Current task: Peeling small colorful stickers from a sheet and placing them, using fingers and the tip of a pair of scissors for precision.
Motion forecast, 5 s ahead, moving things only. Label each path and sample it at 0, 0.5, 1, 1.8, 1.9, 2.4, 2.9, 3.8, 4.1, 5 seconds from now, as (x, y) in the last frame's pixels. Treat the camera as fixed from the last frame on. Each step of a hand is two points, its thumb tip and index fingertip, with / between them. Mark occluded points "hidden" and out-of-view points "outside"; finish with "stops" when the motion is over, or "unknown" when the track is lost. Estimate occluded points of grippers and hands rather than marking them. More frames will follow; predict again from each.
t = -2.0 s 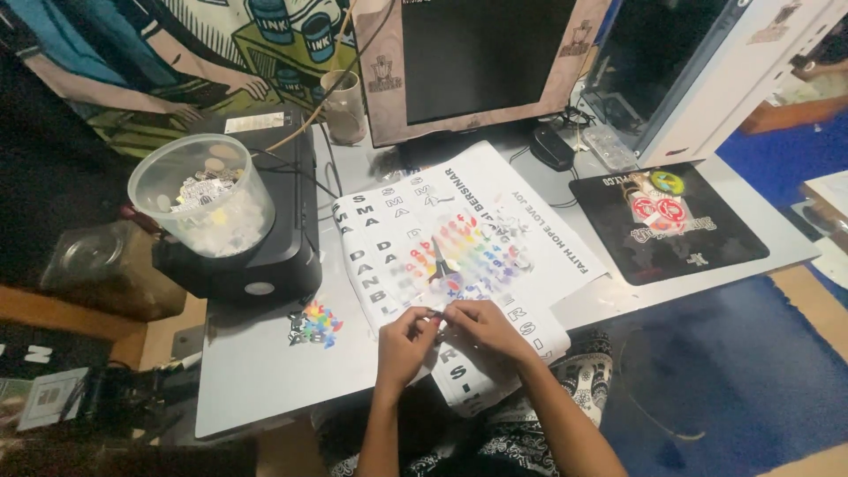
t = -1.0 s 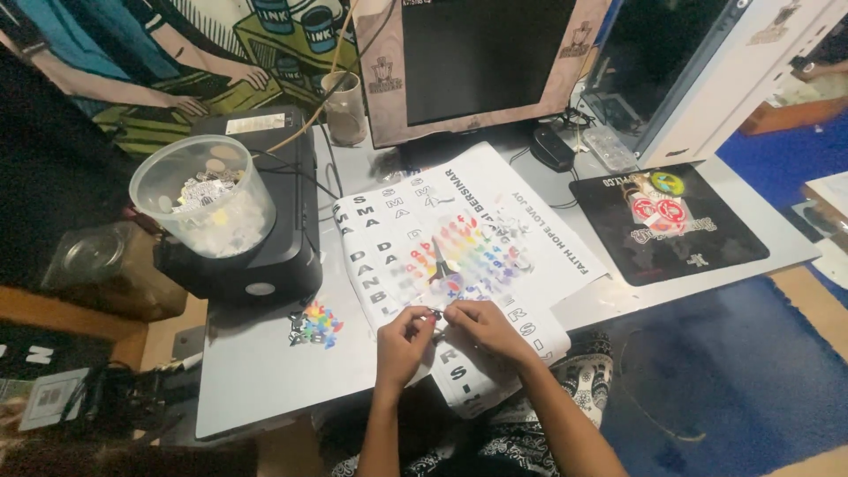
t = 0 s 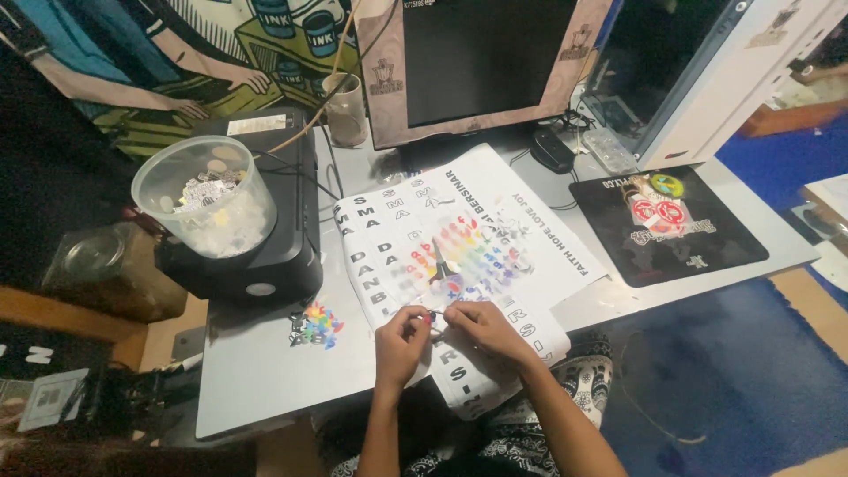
small black thread snips: hidden hidden (449, 306) (445, 300) (447, 300) (451, 297) (467, 297) (467, 293) (487, 282) (477, 285)
small dark blue letter sticker: (435, 315) (434, 316) (432, 315) (339, 328) (342, 329) (335, 327) stops
left hand: (425, 316)/(431, 317) (429, 318)/(432, 318) (428, 314)/(431, 314) (331, 340)/(326, 343) (328, 342)/(325, 346) (316, 340)/(316, 354) (457, 336)/(443, 302) (445, 329)/(444, 324) (412, 313)/(413, 302) (431, 318)/(426, 312)
right hand: (445, 311)/(452, 330) (445, 311)/(449, 330) (453, 298)/(449, 314) (455, 305)/(444, 308) (457, 305)/(446, 310) (463, 300)/(453, 320) (480, 285)/(461, 309) (476, 281)/(461, 303) (492, 276)/(474, 291) (456, 288)/(459, 294)

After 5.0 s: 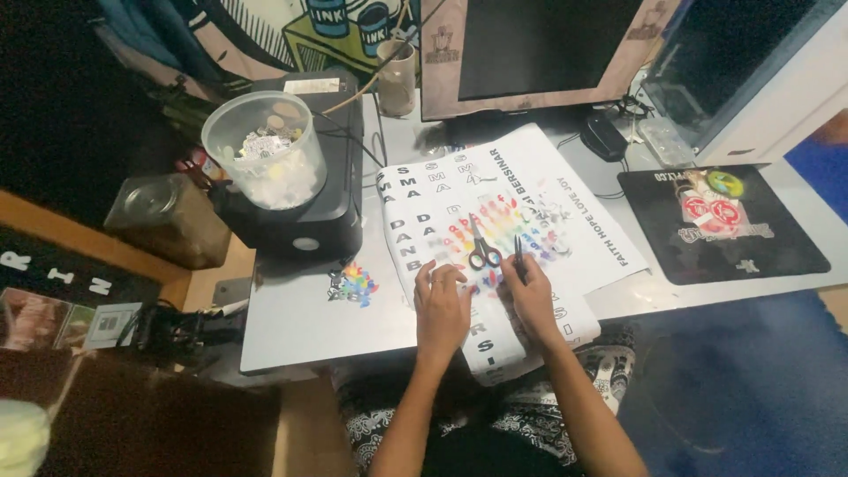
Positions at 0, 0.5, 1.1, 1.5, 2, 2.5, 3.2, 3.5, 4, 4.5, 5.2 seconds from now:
small black thread snips: (519, 261) (504, 267) (514, 267) (509, 269) (512, 269) (509, 268) (489, 287) (487, 288) (485, 290) (489, 290) (480, 282)
left hand: (469, 289)/(465, 282) (469, 287)/(467, 277) (486, 298)/(471, 295) (480, 292)/(470, 292) (475, 286)/(466, 277) (460, 286)/(460, 283) (457, 286)/(455, 282) (452, 285)/(453, 281) (452, 283)/(452, 279) (464, 290)/(463, 283) (465, 287)/(460, 282)
right hand: (498, 261)/(500, 268) (480, 277)/(496, 264) (494, 266)/(502, 268) (489, 269)/(498, 274) (484, 275)/(497, 271) (484, 272)/(492, 268) (472, 281)/(468, 289) (469, 287)/(466, 279) (467, 293)/(468, 283) (464, 295)/(471, 289) (483, 279)/(484, 298)

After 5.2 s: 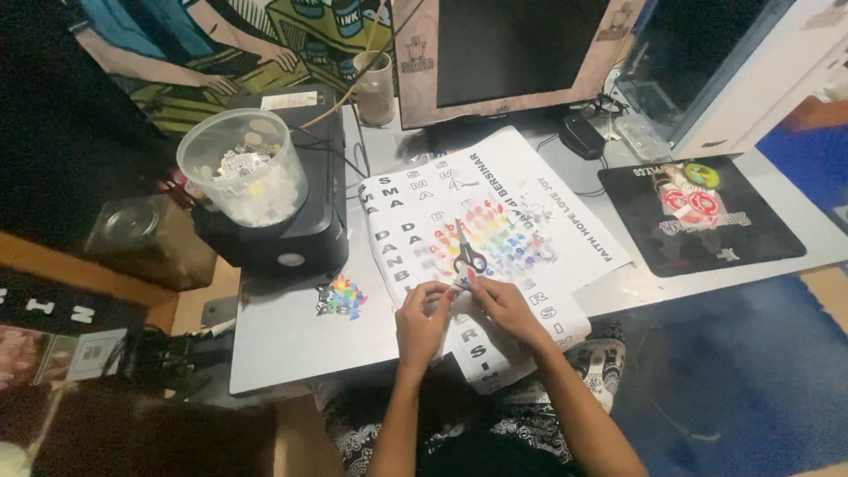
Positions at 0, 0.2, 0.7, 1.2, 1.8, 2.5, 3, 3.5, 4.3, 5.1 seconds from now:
right hand: (470, 285)/(473, 303) (464, 282)/(471, 306) (469, 282)/(472, 306) (466, 285)/(469, 306) (464, 290)/(459, 289) (465, 292)/(463, 294) (465, 290)/(467, 301) (465, 290)/(466, 300) (460, 303)/(463, 298) (473, 286)/(460, 292)

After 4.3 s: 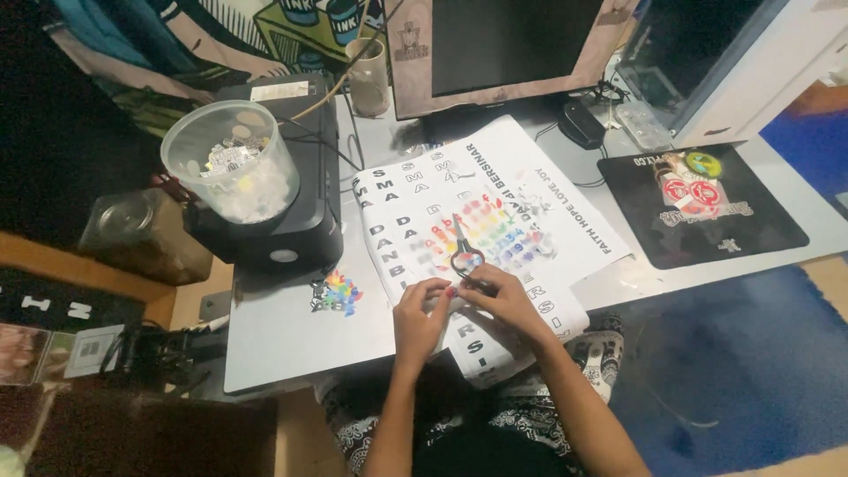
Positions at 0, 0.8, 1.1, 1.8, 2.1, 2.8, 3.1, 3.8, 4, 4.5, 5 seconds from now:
small black thread snips: (480, 285) (463, 284) (479, 288) (485, 279) (466, 274) (464, 286) stops
right hand: (457, 298)/(459, 291) (469, 280)/(457, 285) (458, 299)/(456, 285) (463, 286)/(462, 280) (472, 274)/(460, 275) (468, 280)/(471, 301) (469, 280)/(471, 302) (469, 279)/(474, 302) stops

